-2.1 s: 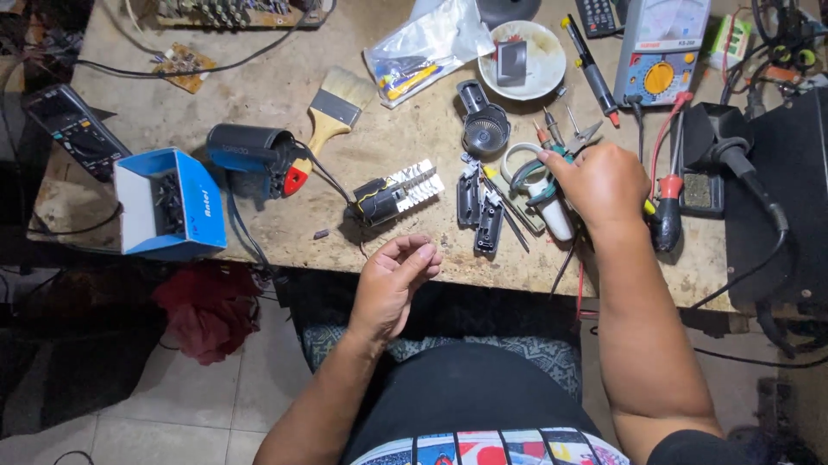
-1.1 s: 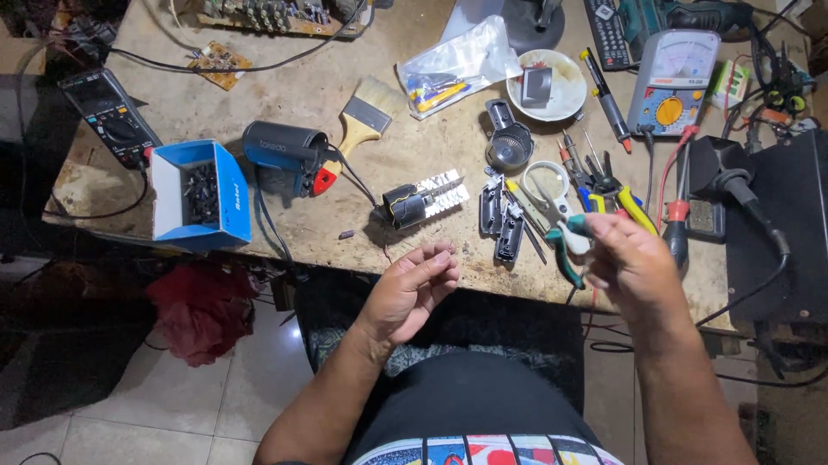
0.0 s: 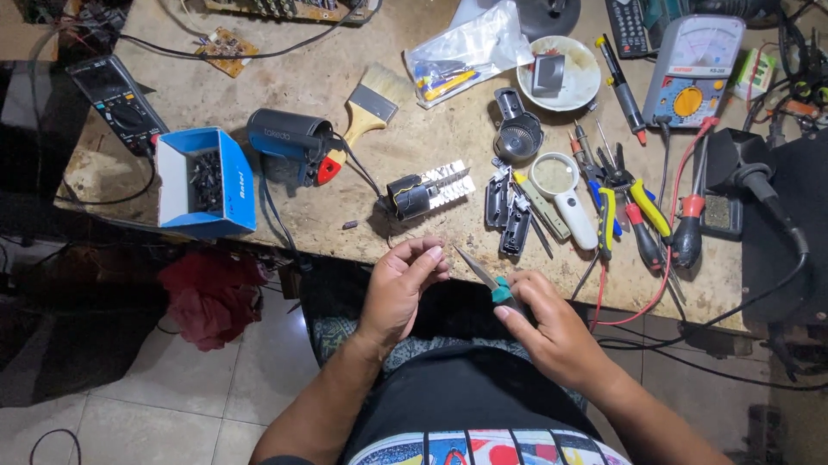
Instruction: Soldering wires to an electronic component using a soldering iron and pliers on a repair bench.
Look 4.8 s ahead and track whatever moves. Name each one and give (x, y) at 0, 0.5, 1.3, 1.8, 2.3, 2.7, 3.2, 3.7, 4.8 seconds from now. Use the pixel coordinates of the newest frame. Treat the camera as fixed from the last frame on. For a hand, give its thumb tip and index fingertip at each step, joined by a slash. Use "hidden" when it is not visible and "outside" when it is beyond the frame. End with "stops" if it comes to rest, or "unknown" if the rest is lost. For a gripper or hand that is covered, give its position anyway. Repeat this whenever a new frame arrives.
green-handled needle-nose pliers: (502, 292) (509, 279) (513, 279) (513, 286) (506, 287) (518, 275) (523, 281) (514, 279) (517, 288)
short thin wire piece: (428, 249) (429, 246) (443, 254) (450, 255) (450, 262) (440, 257) (426, 259) (435, 260) (449, 255)
left hand: (438, 253)/(443, 244) (435, 253)/(443, 245) (443, 257)/(446, 252) (449, 260)/(448, 254) (449, 266)/(448, 261) (453, 262)/(441, 247) (445, 259)/(430, 250) (445, 259)/(434, 252) (454, 259)/(452, 257)
right hand: (500, 308)/(513, 316) (507, 297)/(531, 309) (506, 302)/(528, 307) (506, 309)/(527, 314) (510, 313)/(525, 314) (517, 297)/(538, 300) (521, 294)/(540, 310) (512, 294)/(533, 310) (518, 298)/(539, 318)

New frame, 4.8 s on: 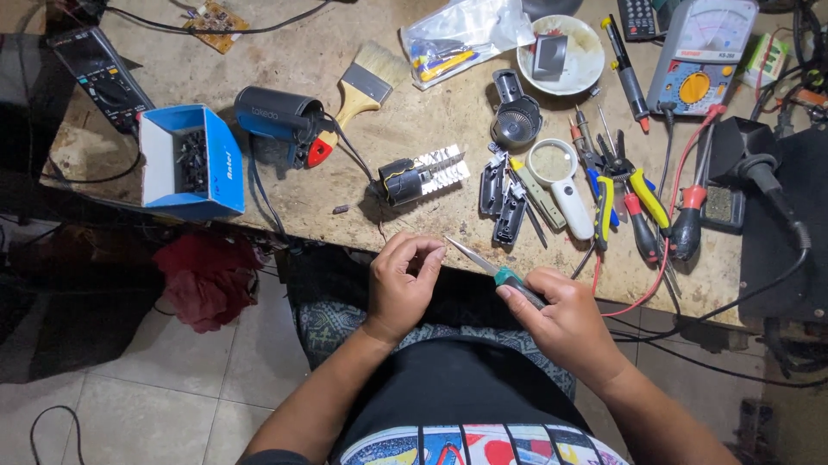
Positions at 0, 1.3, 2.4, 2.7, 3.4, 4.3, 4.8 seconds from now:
green-handled needle-nose pliers: (506, 278) (484, 274) (456, 226) (456, 225) stops
left hand: (442, 247)/(440, 244) (427, 239)/(426, 242) (412, 189)/(410, 164) (413, 187)/(411, 162) (412, 188)/(416, 161) (414, 186)/(417, 153) (414, 186)/(412, 148)
right hand: (506, 288)/(527, 308) (488, 282)/(500, 306) (456, 225)/(454, 257) (458, 223)/(453, 255) (461, 229)/(460, 257) (466, 225)/(465, 253) (464, 223)/(463, 251)

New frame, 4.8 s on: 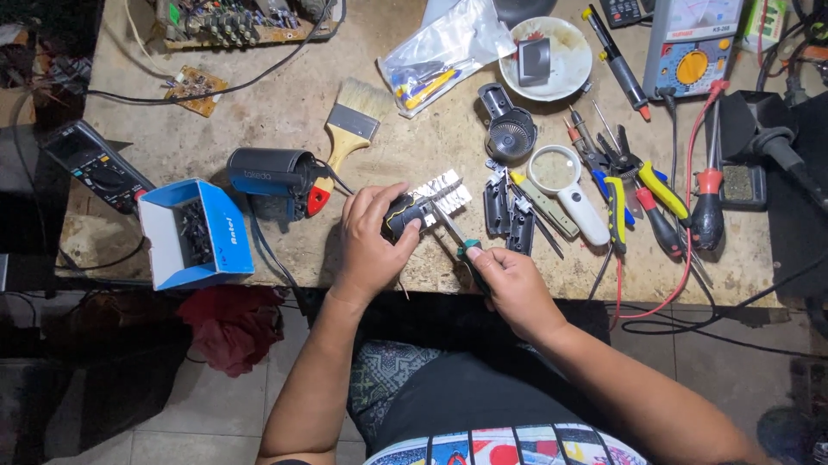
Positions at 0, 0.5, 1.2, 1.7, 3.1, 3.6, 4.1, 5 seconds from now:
green-handled needle-nose pliers: (468, 249) (467, 250) (467, 252) (501, 272) (562, 250) (652, 201) (674, 191) (675, 196)
hair dryer motor and heating element assembly: (424, 207) (425, 207) (426, 205) (427, 208) (428, 215) (421, 213) (417, 209) (437, 218)
left hand: (416, 224)/(407, 188) (426, 222)/(424, 195) (429, 221)/(426, 196) (430, 233)/(408, 183) (389, 281)/(370, 273) (409, 240)/(379, 206) (414, 235)/(382, 189) (420, 239)/(396, 191)
right hand: (473, 251)/(477, 280) (477, 254)/(480, 282) (470, 251)/(481, 283) (506, 273)/(520, 308) (558, 274)/(578, 273) (639, 221)/(656, 236) (668, 210)/(680, 211) (775, 208)/(792, 194)

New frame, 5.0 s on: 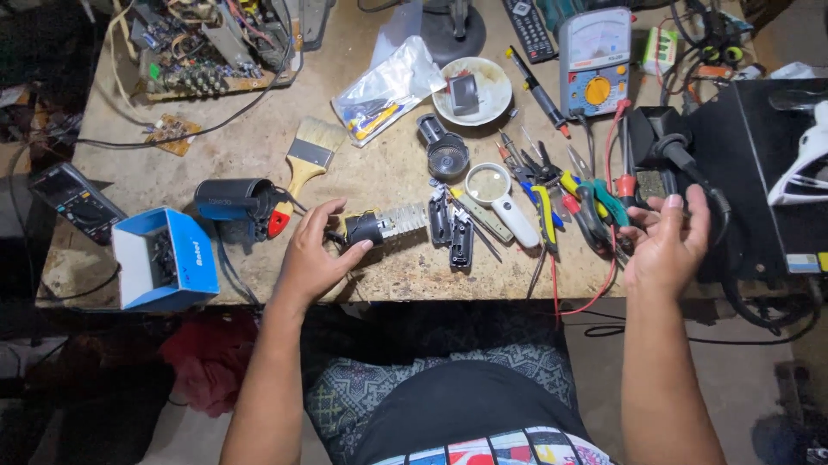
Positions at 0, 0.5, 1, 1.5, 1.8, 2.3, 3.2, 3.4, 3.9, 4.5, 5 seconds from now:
black soldering iron: (684, 161) (683, 164) (718, 218) (757, 235) (708, 250) (485, 256) (446, 222) (439, 224) (433, 234) stops
black and yellow desoldering pump: (540, 93) (540, 93) (513, 65) (520, 64) (504, 103) (265, 213) (211, 226) (196, 207) (210, 212) (287, 168) (305, 170)
left hand: (367, 244)/(346, 204) (485, 148)/(483, 121) (529, 100)/(525, 88) (549, 93)/(537, 85) (516, 127)/(488, 110) (276, 211)/(275, 194) (198, 216)/(240, 227) (186, 206)/(200, 193) (170, 215)/(241, 230) (303, 170)/(301, 156) (321, 170)/(319, 156)
right hand: (677, 199)/(694, 187) (689, 186)/(680, 185) (715, 251)/(732, 236) (760, 265)/(767, 246) (737, 286)/(746, 285) (485, 265)/(495, 245) (444, 233)/(450, 220) (442, 239)/(448, 224) (433, 247)/(435, 238) stops

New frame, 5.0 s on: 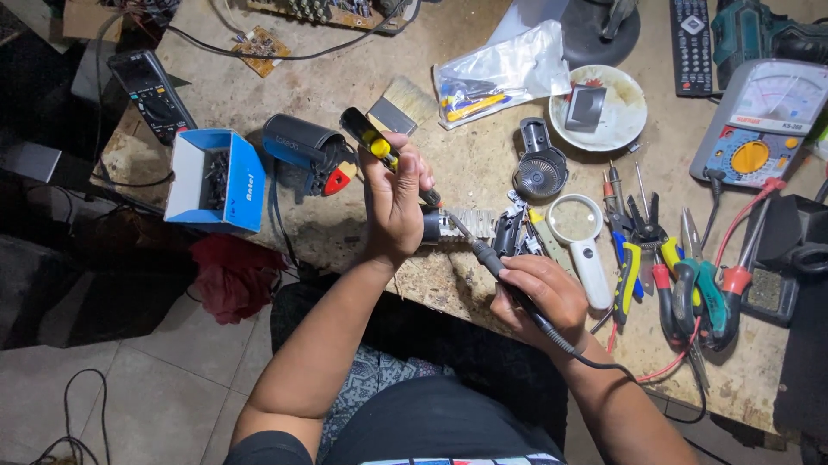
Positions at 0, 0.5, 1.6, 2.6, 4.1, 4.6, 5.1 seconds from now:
black soldering iron: (502, 274) (499, 275) (581, 263) (600, 258) (575, 205) (543, 234) (532, 240)
black and yellow desoldering pump: (391, 159) (388, 158) (350, 186) (357, 218) stops
thin solder wire: hidden hidden hidden hidden (419, 198) (436, 194) (443, 202)
left hand: (406, 161)/(409, 143) (404, 160)/(406, 141) (366, 201)/(350, 162) (295, 296)/(297, 295) (402, 194)/(411, 195) (420, 192)/(427, 187) (436, 201)/(438, 200)
right hand: (494, 282)/(497, 272) (489, 292)/(492, 277) (588, 281)/(599, 260) (595, 276)/(609, 243) (595, 212)/(579, 194) (528, 235)/(541, 223) (518, 241)/(529, 230)

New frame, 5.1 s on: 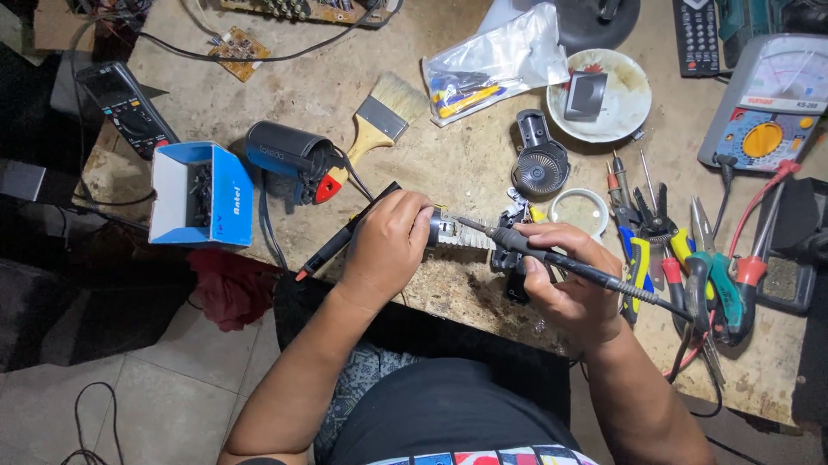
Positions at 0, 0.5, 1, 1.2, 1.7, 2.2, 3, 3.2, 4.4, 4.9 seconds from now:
black soldering iron: (533, 251) (522, 255) (518, 256) (517, 256) (516, 257) (509, 265) (507, 266) stops
black and yellow desoldering pump: (347, 232) (347, 232) (347, 232) (347, 232) (347, 232) (347, 232) (347, 232) (344, 221) (254, 192) (241, 216)
left hand: (430, 210)/(432, 208) (431, 214)/(429, 214) (429, 218)/(429, 216) (430, 219)/(429, 217) (430, 216)/(434, 212) (428, 209)/(439, 209) (390, 190)/(385, 187) (344, 207)/(344, 206) (314, 190)/(297, 169) (262, 193)/(316, 234)
right hand: (518, 252)/(529, 241) (507, 259)/(514, 246) (505, 260)/(510, 249) (504, 261)/(507, 250) (504, 262)/(508, 251) (499, 271)/(501, 262) (496, 274)/(496, 262) (494, 274)/(495, 262) (499, 275)/(498, 269) (490, 279)/(492, 270)

